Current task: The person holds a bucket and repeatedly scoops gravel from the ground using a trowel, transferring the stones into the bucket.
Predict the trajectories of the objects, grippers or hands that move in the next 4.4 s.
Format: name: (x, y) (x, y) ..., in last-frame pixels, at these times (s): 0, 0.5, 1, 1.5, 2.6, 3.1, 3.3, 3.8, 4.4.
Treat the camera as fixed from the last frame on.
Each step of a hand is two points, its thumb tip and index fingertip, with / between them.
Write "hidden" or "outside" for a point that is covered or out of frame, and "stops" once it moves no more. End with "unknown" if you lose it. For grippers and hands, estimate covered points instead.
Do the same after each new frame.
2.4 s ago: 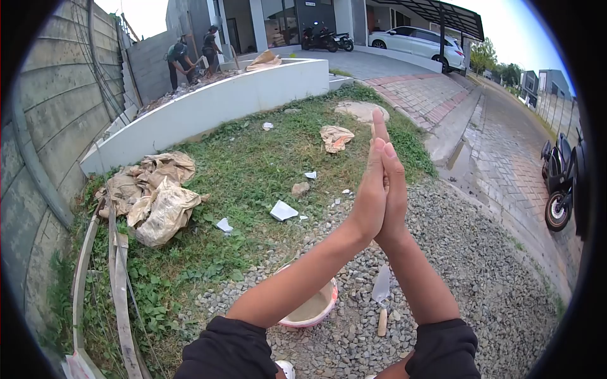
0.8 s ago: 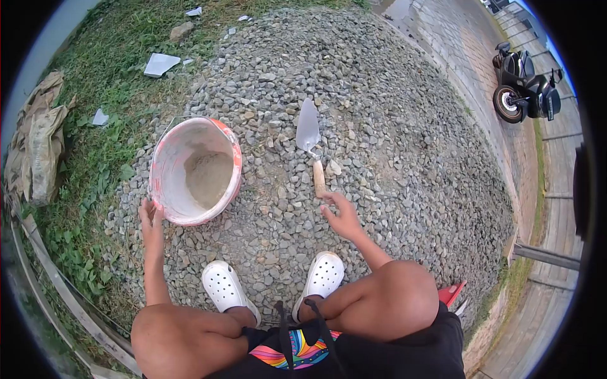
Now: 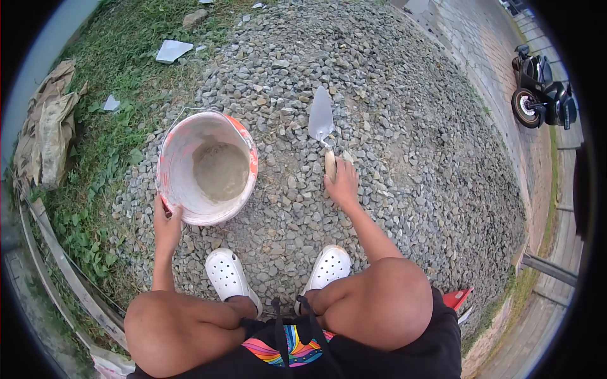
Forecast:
pink plastic bucket: (207, 169) (183, 207) (182, 200) (169, 204) (174, 217) stops
metal trowel with wooden handle: (324, 134) (345, 188) (319, 196) (325, 189) (326, 198) stops
left hand: (178, 204)/(165, 186) (141, 210)/(143, 191) (143, 205)/(144, 186) (147, 198)/(143, 183) (154, 202)/(146, 187) stops
right hand: (326, 174)/(337, 154) (371, 209)/(376, 198) (339, 213)/(347, 205) (344, 202)/(352, 192) (334, 214)/(347, 209) stops

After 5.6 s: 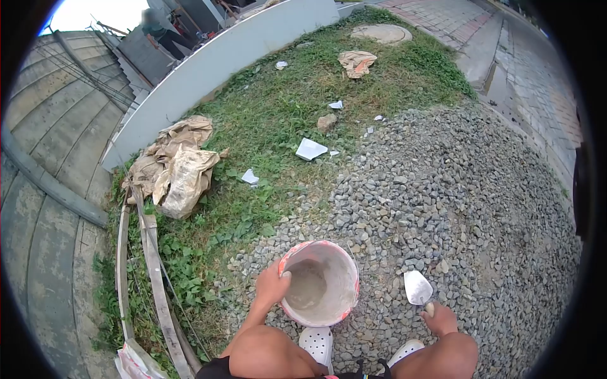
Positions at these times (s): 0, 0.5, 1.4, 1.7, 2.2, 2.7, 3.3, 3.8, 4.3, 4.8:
right hand: (423, 313)/(434, 307) (422, 313)/(433, 307) (422, 313)/(435, 306) (423, 313)/(435, 302) (424, 312)/(436, 299) (423, 309)/(431, 297) (417, 310)/(424, 297) (418, 311)/(425, 297) (417, 313)/(423, 299) (411, 316)/(421, 299)

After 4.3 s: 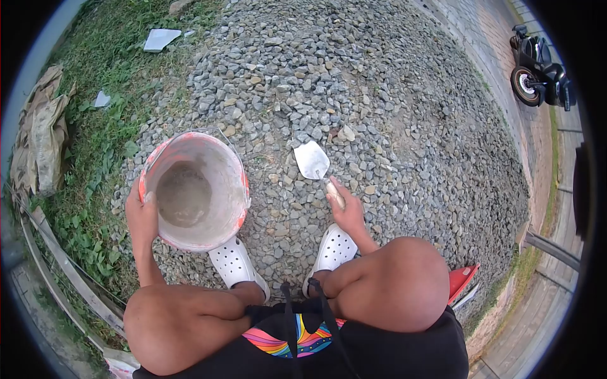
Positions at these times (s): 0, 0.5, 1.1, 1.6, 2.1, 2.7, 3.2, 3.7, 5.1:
metal trowel with wooden handle: (318, 171) (317, 167) (331, 176) (331, 170) (320, 141) (321, 150) (254, 173) (343, 149) (347, 172)
right hand: (330, 194)/(332, 176) (323, 198)/(330, 176) (345, 202)/(350, 181) (338, 194)/(347, 175) (326, 158)/(332, 139) (331, 175)/(339, 155) (292, 203)/(287, 178) (352, 191)/(361, 171) (346, 197)/(355, 178)

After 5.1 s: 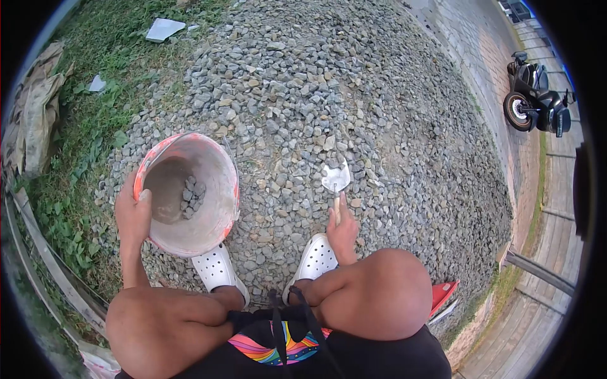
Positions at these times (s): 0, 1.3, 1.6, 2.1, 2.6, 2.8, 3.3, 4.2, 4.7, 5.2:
metal trowel with wooden handle: (336, 184) (332, 178) (329, 176) (271, 169) (232, 200) (257, 183) (399, 224) (381, 199) (366, 209) (347, 213)
right hand: (333, 208)/(344, 191) (328, 201)/(338, 182) (330, 205)/(338, 188) (291, 208)/(294, 181) (274, 226)/(261, 211) (296, 220)/(291, 200) (357, 275)/(378, 245) (374, 237)/(384, 209) (355, 241)/(368, 215) (339, 247)/(350, 219)

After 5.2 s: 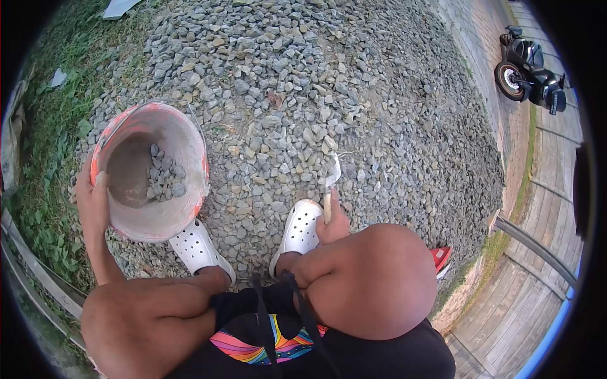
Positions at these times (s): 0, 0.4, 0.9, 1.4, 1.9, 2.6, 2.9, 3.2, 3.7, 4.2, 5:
metal trowel with wooden handle: (331, 177) (322, 142) (319, 147) (293, 141) (194, 184) (331, 135) (327, 122) (330, 61) (317, 95) (297, 96) (305, 107)
right hand: (325, 215)/(335, 184) (316, 165)/(331, 137) (316, 175)/(326, 147) (308, 182)/(313, 149) (254, 202)/(225, 185) (335, 173)/(345, 151) (323, 159)/(335, 134) (324, 95)/(336, 71) (320, 133)/(325, 100) (295, 126)/(302, 99) (308, 142)/(314, 114)

